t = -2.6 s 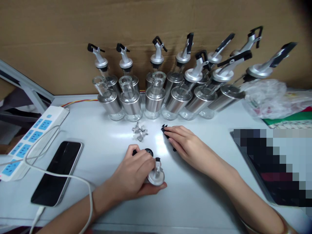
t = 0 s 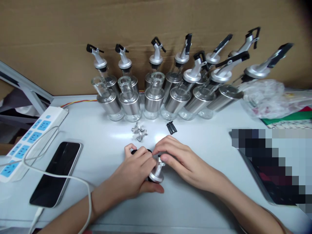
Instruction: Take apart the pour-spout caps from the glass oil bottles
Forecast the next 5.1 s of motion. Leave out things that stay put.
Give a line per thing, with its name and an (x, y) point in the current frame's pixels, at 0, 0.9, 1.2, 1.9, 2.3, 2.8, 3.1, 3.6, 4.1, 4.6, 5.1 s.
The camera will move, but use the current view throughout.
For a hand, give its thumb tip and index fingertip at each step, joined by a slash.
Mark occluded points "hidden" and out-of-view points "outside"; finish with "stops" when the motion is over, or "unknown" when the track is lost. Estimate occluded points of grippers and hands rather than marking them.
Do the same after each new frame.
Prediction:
silver pour spout: (157, 172) (152, 158) (161, 159) (162, 163) (162, 162) (165, 167) (166, 170) (154, 152) stops
black ribbed stopper: hidden hidden (159, 171) (155, 168) (154, 166) (155, 169) (156, 171) (153, 167) (151, 163) stops
small black spout tip cap: hidden hidden hidden hidden hidden hidden (175, 150) (179, 147) (191, 165) (188, 149) (179, 152)
left hand: (168, 198)/(153, 171) (147, 162)/(161, 161) (164, 180)/(156, 151) (150, 169)/(170, 173) (148, 162)/(168, 170) (158, 167)/(168, 174) (158, 171)/(167, 178) (143, 157)/(158, 159) (144, 158)/(155, 156) stops
right hand: (160, 155)/(155, 159) (162, 149)/(176, 163) (168, 146)/(168, 155) (168, 144)/(183, 162) (168, 144)/(187, 163) (166, 149)/(188, 166) (166, 159)/(192, 166) (176, 140)/(175, 144) (188, 170)/(194, 170) (192, 151)/(190, 154) (179, 154)/(172, 148)

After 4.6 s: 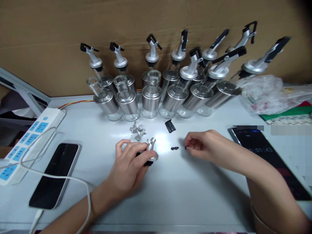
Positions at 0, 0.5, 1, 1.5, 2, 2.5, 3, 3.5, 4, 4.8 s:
silver pour spout: (151, 150) (151, 150) (151, 150) (150, 149) (150, 149) (154, 144) (160, 152) (153, 159) (114, 140) (149, 155)
black ribbed stopper: (149, 162) (149, 163) (149, 163) (148, 162) (148, 161) (156, 155) (159, 157) (161, 159) (115, 148) (158, 154)
small black spout tip cap: (186, 148) (178, 150) (173, 149) (177, 148) (179, 149) hidden hidden hidden hidden hidden
left hand: (143, 157)/(153, 154) (143, 157)/(153, 154) (143, 158)/(153, 154) (143, 158)/(153, 153) (145, 158)/(153, 152) (150, 161)/(157, 144) (152, 160)/(160, 154) (147, 164)/(144, 164) (113, 130)/(118, 150) (140, 158)/(147, 151)
right hand: (191, 149)/(189, 152) (178, 152)/(171, 146) (172, 151)/(167, 147) (179, 146)/(175, 151) (176, 146)/(179, 148) (159, 152)/(154, 144) (163, 142)/(165, 151) (159, 162)/(155, 156) (172, 159)/(187, 172) (155, 154)/(155, 152)

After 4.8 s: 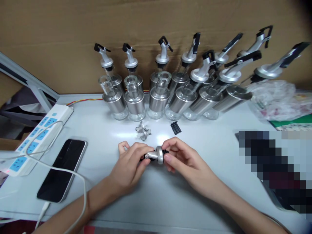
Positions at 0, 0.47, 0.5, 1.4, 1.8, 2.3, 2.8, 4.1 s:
silver pour spout: (156, 155) (156, 165) (156, 165) (152, 162) (150, 165) (154, 169) (157, 170) (147, 157)
black ribbed stopper: (165, 155) (166, 165) (165, 166) (160, 166) (161, 168) (165, 168) (166, 169) (157, 157)
left hand: (147, 158)/(153, 151) (152, 167)/(149, 163) (151, 167)/(149, 163) (146, 150)/(135, 170) (143, 152)/(135, 175) (149, 178)/(148, 166) (150, 176)/(145, 164) (142, 160)/(139, 163)
right hand: (162, 154)/(162, 153) (161, 170)/(167, 165) (161, 171)/(168, 166) (167, 168)/(157, 170) (169, 173)/(155, 163) (163, 173)/(160, 159) (168, 174)/(170, 170) (173, 165)/(171, 169)

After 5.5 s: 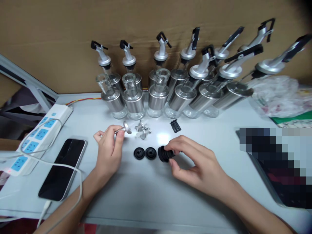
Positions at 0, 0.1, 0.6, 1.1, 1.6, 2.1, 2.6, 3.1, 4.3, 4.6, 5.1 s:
silver pour spout: (125, 128) (127, 129) (133, 133) stops
black ribbed stopper: (165, 154) (163, 157) (155, 166) (145, 166) stops
glass oil bottle with steel sleeve: (181, 99) (181, 99) (181, 99) (181, 99) (181, 99) (181, 99) (181, 99) (211, 97) (183, 152) (188, 149) (185, 134)
silver pour spout: (200, 69) (200, 69) (200, 69) (200, 69) (200, 69) (200, 69) hidden hidden (237, 99) (237, 94) (246, 93)
black spout lever: (209, 49) (209, 49) (209, 49) (209, 49) (209, 49) (209, 49) (257, 34) hidden hidden hidden hidden
left hand: (122, 131)/(125, 133) (125, 130)/(125, 132) (135, 137)/(132, 130) (137, 144)/(138, 145) (138, 141)/(140, 144) (148, 100)/(142, 98) (201, 97)/(213, 58) (219, 118)/(221, 75) (211, 167)/(212, 145) (218, 165)/(215, 144) (202, 148)/(205, 132)
right hand: (173, 157)/(165, 153) (170, 159)/(162, 156) (162, 172)/(159, 169) (162, 170)/(156, 173) (161, 160)/(153, 162) (241, 27)/outside (197, 37)/(198, 40) unknown

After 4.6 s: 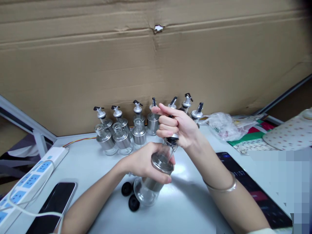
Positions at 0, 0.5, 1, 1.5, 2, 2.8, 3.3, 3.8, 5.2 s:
glass oil bottle with steel sleeve: (156, 175) (158, 163) (157, 141) (157, 129) (142, 135) stops
silver pour spout: (173, 136) (175, 136) hidden hidden hidden (144, 149) (138, 189) (140, 200) (145, 212)
black spout lever: hidden hidden hidden hidden hidden (147, 144) (138, 182) (139, 188) (149, 186)
left hand: (172, 184)/(172, 168) (167, 173)/(168, 160) (169, 146)/(159, 134) (157, 136)/(151, 119) (153, 136)/(157, 120) (150, 156)/(146, 145) (140, 192)/(133, 191) (137, 197)/(131, 204) (138, 207)/(131, 214)
right hand: (158, 102)/(158, 111) (162, 100)/(165, 110) (152, 136)/(157, 137) (156, 127)/(160, 128) (163, 126)/(163, 119) (138, 153)/(139, 144) (135, 192)/(137, 178) (140, 192)/(139, 189) (151, 174)/(152, 188)

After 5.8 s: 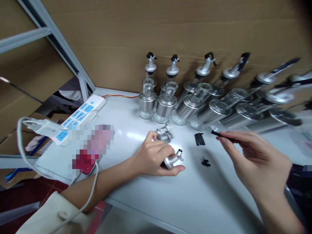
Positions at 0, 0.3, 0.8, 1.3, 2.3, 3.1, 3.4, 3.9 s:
silver pour spout: (172, 161) (172, 158) (171, 157) (171, 158) (178, 167) (184, 159) (178, 155) (176, 153)
black spout lever: (218, 144) (222, 138) (209, 139) (205, 137) (211, 137) stops
small black spout tip cap: (180, 151) (180, 149) (179, 148) (179, 149) (189, 161) (217, 153) (227, 151) (218, 147)
left hand: (184, 165)/(171, 159) (179, 158)/(173, 156) (177, 156)/(171, 155) (177, 156)/(171, 155) (188, 179)/(175, 165) (186, 163)/(186, 160) (179, 151)/(183, 157) (176, 151)/(181, 154)

